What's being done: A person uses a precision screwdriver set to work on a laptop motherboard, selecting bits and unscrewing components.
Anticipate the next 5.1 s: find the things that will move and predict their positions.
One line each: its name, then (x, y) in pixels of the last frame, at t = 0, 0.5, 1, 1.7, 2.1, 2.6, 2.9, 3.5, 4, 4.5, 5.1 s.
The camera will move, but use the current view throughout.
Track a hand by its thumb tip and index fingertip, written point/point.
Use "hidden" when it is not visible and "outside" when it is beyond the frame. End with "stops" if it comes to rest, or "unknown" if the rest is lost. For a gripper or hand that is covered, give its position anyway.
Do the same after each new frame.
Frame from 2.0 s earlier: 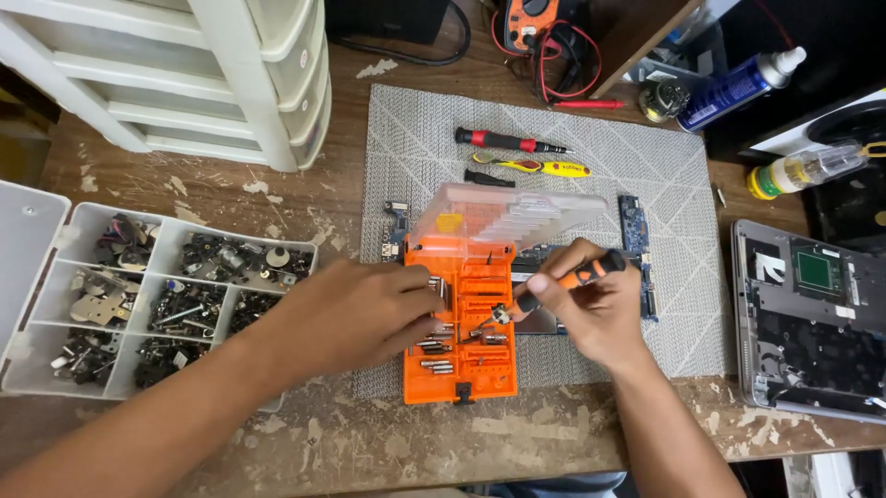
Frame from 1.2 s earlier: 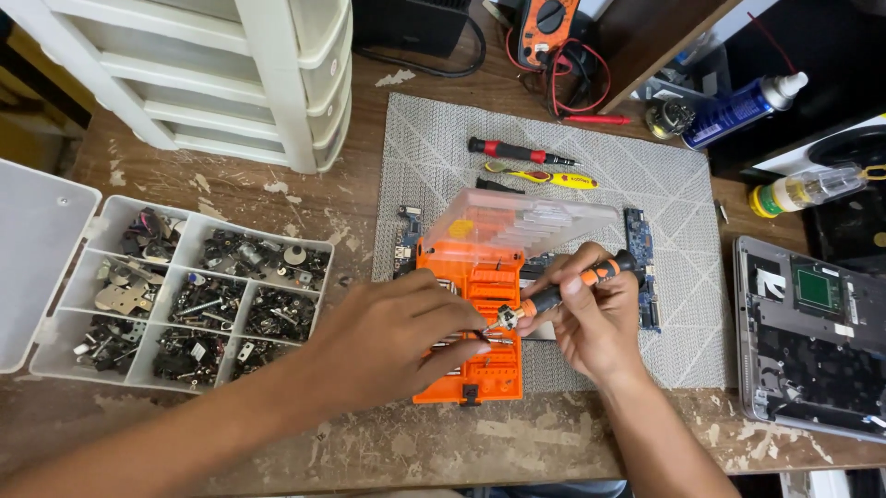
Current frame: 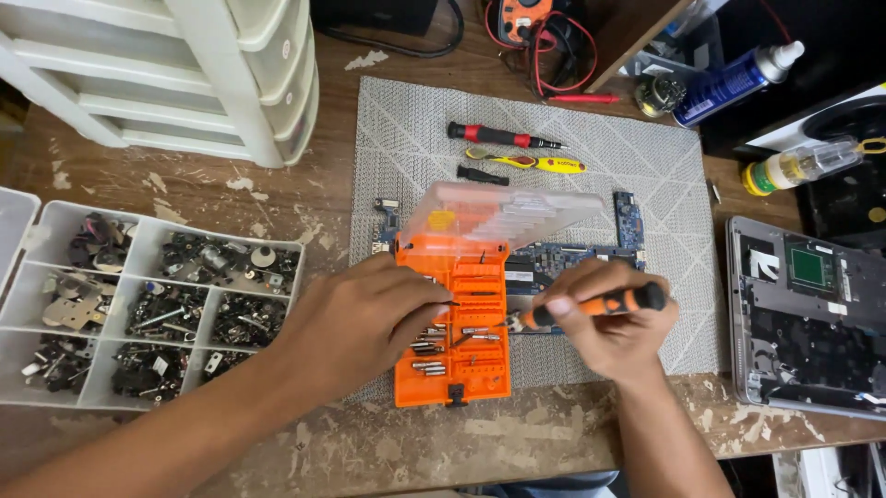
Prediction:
orange and black precision screwdriver: (581, 308) (566, 314) (566, 315) (528, 330) (563, 324) (582, 334) (593, 329) (562, 324) (554, 329) (528, 338) (519, 340)
left hand: (431, 305)/(441, 303) (424, 300)/(430, 297) (414, 327)/(426, 333) (417, 342)/(403, 347) (443, 352)/(452, 324) (457, 359)/(448, 353) (456, 357)/(450, 353) (412, 323)/(426, 323) (408, 344)/(400, 353) (387, 297)/(405, 314) (395, 345)/(404, 348)
right hand: (554, 302)/(564, 311) (520, 302)/(538, 323) (520, 301)/(534, 322) (488, 339)/(497, 336) (531, 326)/(540, 323) (560, 345)/(563, 333) (578, 336)/(582, 323) (530, 330)/(539, 327) (520, 332)/(525, 330) (490, 348)/(502, 338) (477, 342)/(489, 345)

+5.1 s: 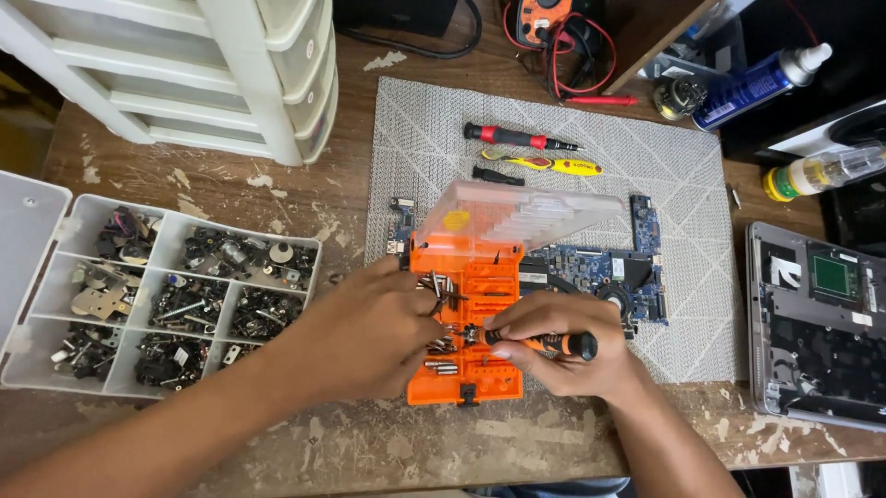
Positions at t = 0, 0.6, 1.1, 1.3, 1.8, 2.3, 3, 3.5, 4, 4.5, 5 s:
orange and black precision screwdriver: (534, 340) (555, 335) (548, 337) (546, 339) (516, 338) (541, 324) (557, 325) (560, 321) (555, 321) (557, 318) (564, 297)
left hand: (409, 342)/(417, 346) (409, 351)/(412, 360) (415, 355)/(403, 365) (407, 347)/(407, 352) (419, 310)/(408, 337) (426, 324)/(406, 340) (452, 340)/(431, 339) (437, 336)/(447, 331) (423, 375)/(466, 356) (421, 382)/(475, 357) (403, 304)/(435, 286)
right hand: (492, 342)/(504, 345) (513, 335)/(526, 341) (509, 342)/(519, 334) (508, 343)/(518, 338) (482, 349)/(487, 343) (509, 331)/(515, 321) (528, 334)/(533, 320) (524, 318)/(539, 331) (517, 318)/(546, 336) (520, 318)/(545, 333) (533, 299)/(540, 289)

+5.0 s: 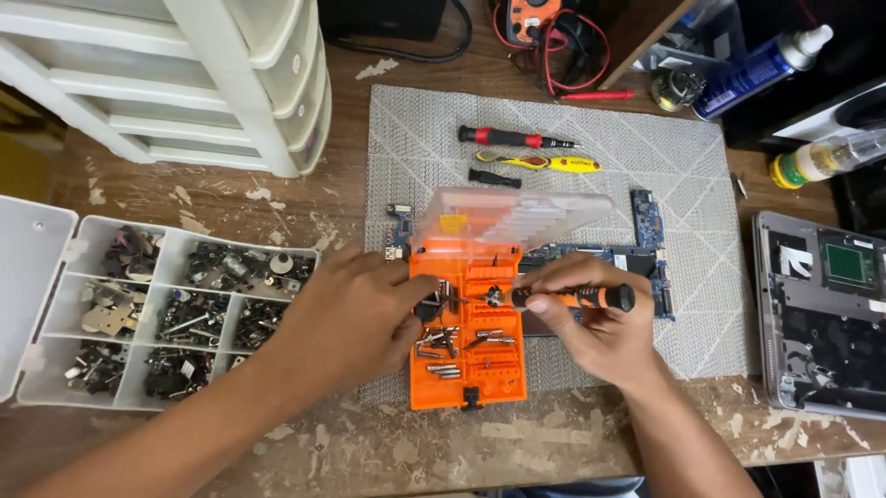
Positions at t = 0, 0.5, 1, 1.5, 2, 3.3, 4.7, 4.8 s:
orange and black precision screwdriver: (561, 297) (551, 298) (541, 300) (534, 302) (526, 302) (541, 303) (582, 277) (570, 277)
left hand: (402, 310)/(433, 291) (399, 322)/(412, 316) (391, 300)/(401, 303) (396, 331)/(423, 322) (401, 326)/(428, 315) (390, 317)/(418, 300) (386, 334)/(442, 304) (389, 334)/(444, 299)
right hand: (530, 300)/(536, 290) (520, 307)/(524, 294) (506, 302)/(514, 294) (502, 302)/(508, 294) (495, 304)/(496, 296) (511, 303)/(514, 298) (554, 270)/(563, 266) (542, 273)/(554, 271)

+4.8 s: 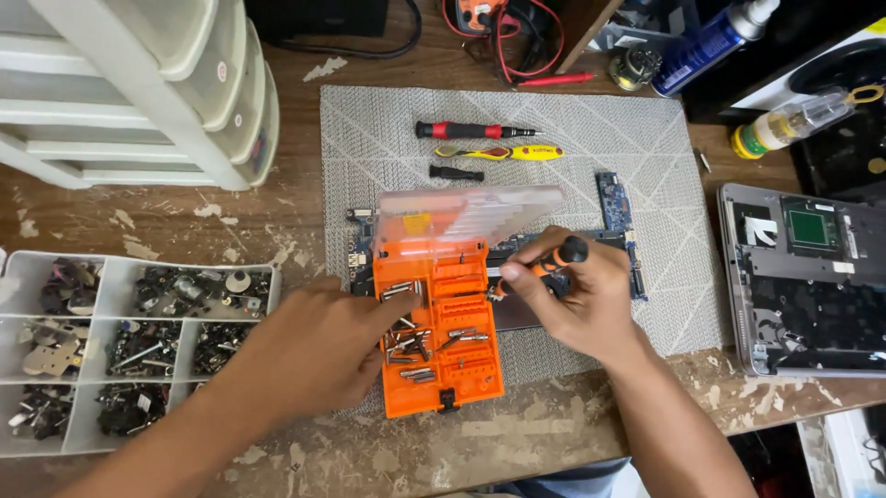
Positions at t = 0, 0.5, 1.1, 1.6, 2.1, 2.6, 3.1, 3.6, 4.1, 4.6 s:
orange and black precision screwdriver: (534, 271) (554, 271) (521, 296) (530, 287) (549, 282) (535, 284) (552, 268) (516, 285) (533, 273) (568, 252)
left hand: (359, 344)/(414, 303) (370, 364)/(432, 330) (380, 365)/(435, 324) (376, 381)/(443, 358) (384, 392)/(452, 358) (397, 387)/(465, 329) (394, 376)/(427, 309) (395, 406)/(456, 357) (402, 418)/(462, 361) (403, 404)/(461, 331)
right hand: (506, 269)/(518, 266) (524, 265)/(536, 267) (490, 306)/(499, 304) (500, 294)/(509, 290) (515, 288)/(524, 285) (503, 293)/(513, 283) (520, 272)/(528, 274) (489, 300)/(496, 300) (508, 278)/(504, 279) (556, 244)/(552, 247)

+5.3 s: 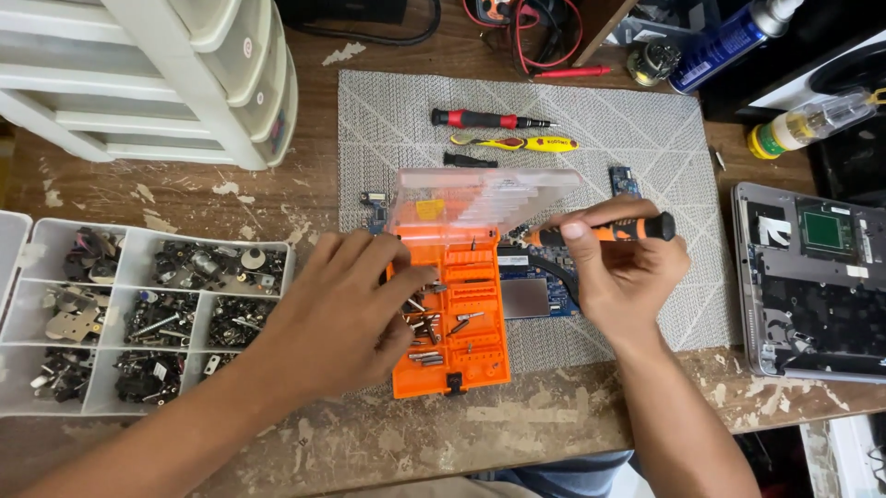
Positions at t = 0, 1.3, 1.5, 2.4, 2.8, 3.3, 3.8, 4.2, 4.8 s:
orange and black precision screwdriver: (595, 232) (507, 351) (488, 356) (540, 288) (486, 333) (480, 332) (530, 278) (519, 289) (486, 334)
left hand: (397, 314)/(426, 274) (401, 312)/(405, 330) (401, 306)/(406, 323) (429, 307)/(427, 299) (419, 286)/(419, 273) (418, 288)/(420, 278) (413, 288)/(431, 274) (433, 313)/(434, 289) (421, 295)/(428, 269)
right hand: (568, 220)/(580, 223) (476, 372)/(484, 356) (458, 376)/(465, 364) (527, 296)/(531, 285) (459, 354)/(464, 333) (451, 354)/(456, 333) (515, 278)/(522, 273) (499, 299)/(509, 286) (454, 355)/(460, 337)

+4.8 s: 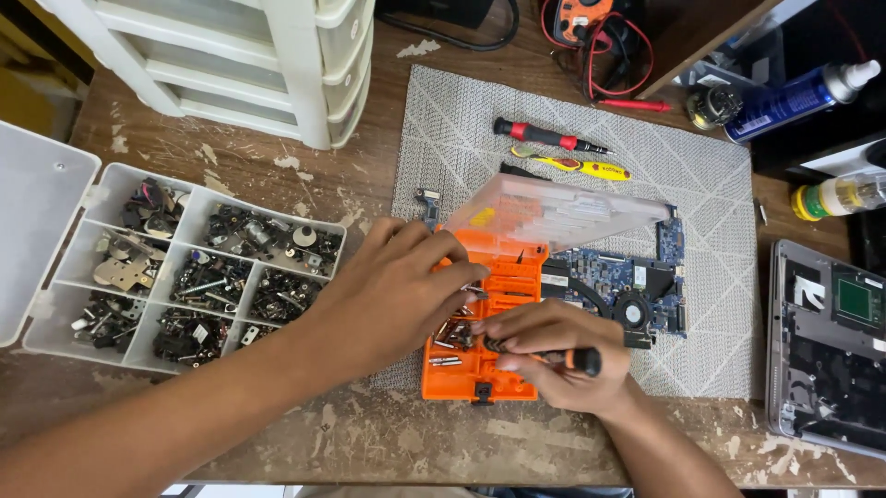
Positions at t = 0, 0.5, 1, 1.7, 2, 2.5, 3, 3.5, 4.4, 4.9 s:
orange and black precision screwdriver: (534, 351) (562, 330) (603, 302) (630, 301) (549, 343) (531, 347) (603, 300) (598, 298) (606, 295) (609, 297)
left hand: (468, 301)/(478, 276) (458, 299)/(479, 285) (489, 340)/(480, 316) (470, 308)/(465, 296) (467, 309)/(467, 296) (464, 303)/(475, 283) (455, 331)/(486, 319) (486, 340)/(479, 331) (491, 335)/(493, 335) (489, 338)/(494, 345)
right hand: (498, 367)/(507, 350) (541, 338)/(548, 328) (591, 303)/(595, 298) (618, 297)/(619, 297) (519, 353)/(526, 343) (498, 363)/(506, 343) (599, 298)/(594, 296) (590, 298)/(589, 294) (604, 293)/(598, 292) (607, 295)/(601, 293)

